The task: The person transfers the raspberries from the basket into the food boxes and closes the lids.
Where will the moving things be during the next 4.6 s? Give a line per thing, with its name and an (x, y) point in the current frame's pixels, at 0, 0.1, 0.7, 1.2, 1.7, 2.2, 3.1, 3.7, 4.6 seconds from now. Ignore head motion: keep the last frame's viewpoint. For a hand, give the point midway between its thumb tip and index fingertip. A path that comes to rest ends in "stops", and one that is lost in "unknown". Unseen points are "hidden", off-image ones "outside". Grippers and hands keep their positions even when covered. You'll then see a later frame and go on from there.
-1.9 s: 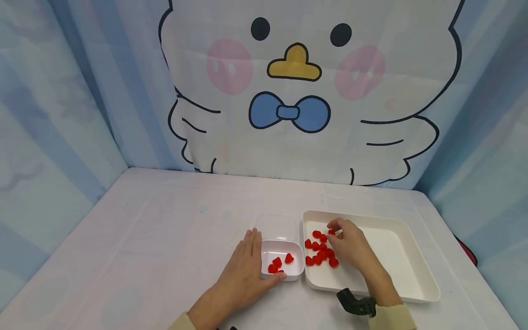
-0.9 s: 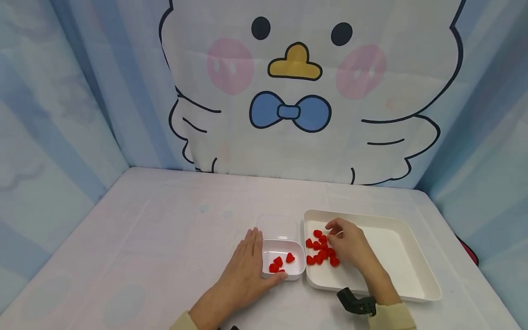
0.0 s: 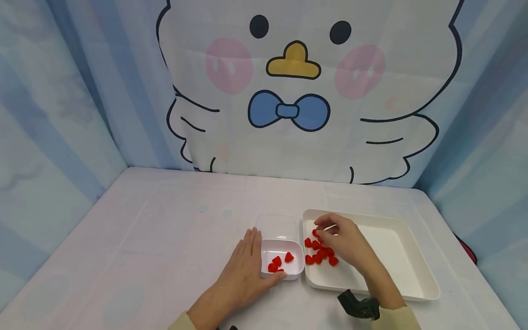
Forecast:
red raspberry: (319, 230) (316, 231) (303, 236) (291, 243) (282, 261) (292, 272) stops
right hand: (317, 227) (314, 228) (302, 232) (291, 239) (281, 249) (282, 248) (310, 229) (325, 230) (326, 238)

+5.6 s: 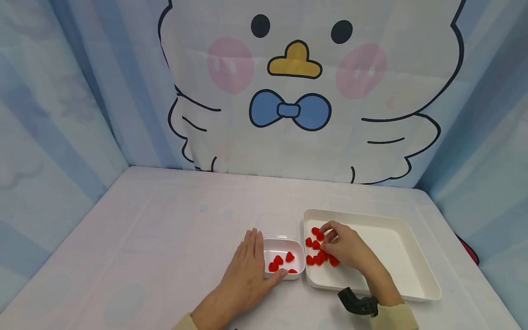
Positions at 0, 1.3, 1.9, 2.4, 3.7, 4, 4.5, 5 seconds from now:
red raspberry: (323, 246) (330, 241) (324, 235) (314, 234) (293, 249) (288, 254) (279, 265) (279, 265)
right hand: (322, 239) (325, 235) (321, 232) (312, 232) (290, 241) (287, 245) (284, 248) (298, 237)

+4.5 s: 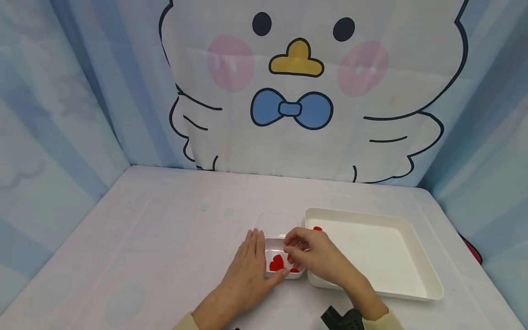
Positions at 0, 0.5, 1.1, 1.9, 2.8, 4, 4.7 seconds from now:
red raspberry: (332, 253) (332, 253) (332, 253) hidden (332, 253) (333, 245) (318, 237)
right hand: (286, 248) (300, 237) (318, 229) (323, 242) (330, 245) (329, 243) (316, 236)

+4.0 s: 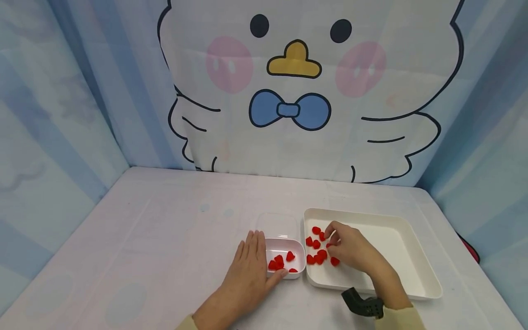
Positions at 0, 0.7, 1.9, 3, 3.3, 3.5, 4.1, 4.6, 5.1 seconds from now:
red raspberry: (331, 245) (317, 237) (290, 254) (288, 262) stops
right hand: (328, 243) (314, 236) (291, 246) (322, 230) (338, 231) (339, 240) (331, 253) (329, 255) (330, 250)

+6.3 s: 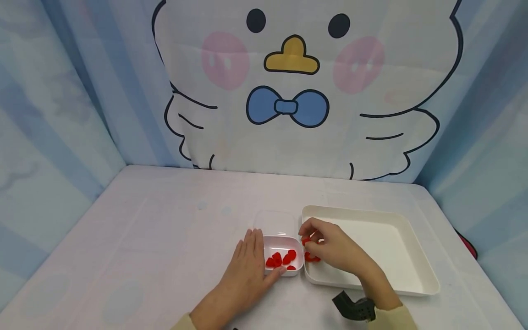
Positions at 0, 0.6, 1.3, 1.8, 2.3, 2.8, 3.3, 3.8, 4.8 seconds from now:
red raspberry: (306, 241) (291, 246) (283, 262) (282, 267) (282, 267) hidden hidden hidden hidden
right hand: (305, 238) (290, 243) (285, 248) (289, 243) (298, 236) (310, 230) (317, 232) (318, 237) (317, 245)

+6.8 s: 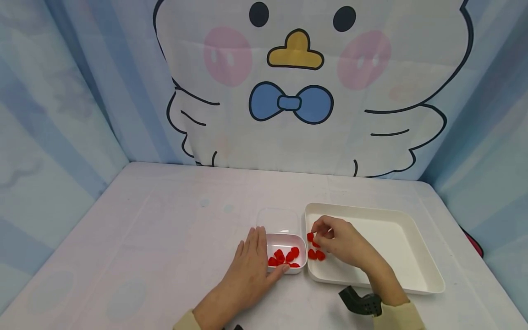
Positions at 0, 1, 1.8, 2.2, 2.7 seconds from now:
red raspberry: (316, 238) (312, 237) (300, 243) (299, 259) (299, 259)
right hand: (316, 235) (312, 233) (299, 236) (297, 237) (309, 230)

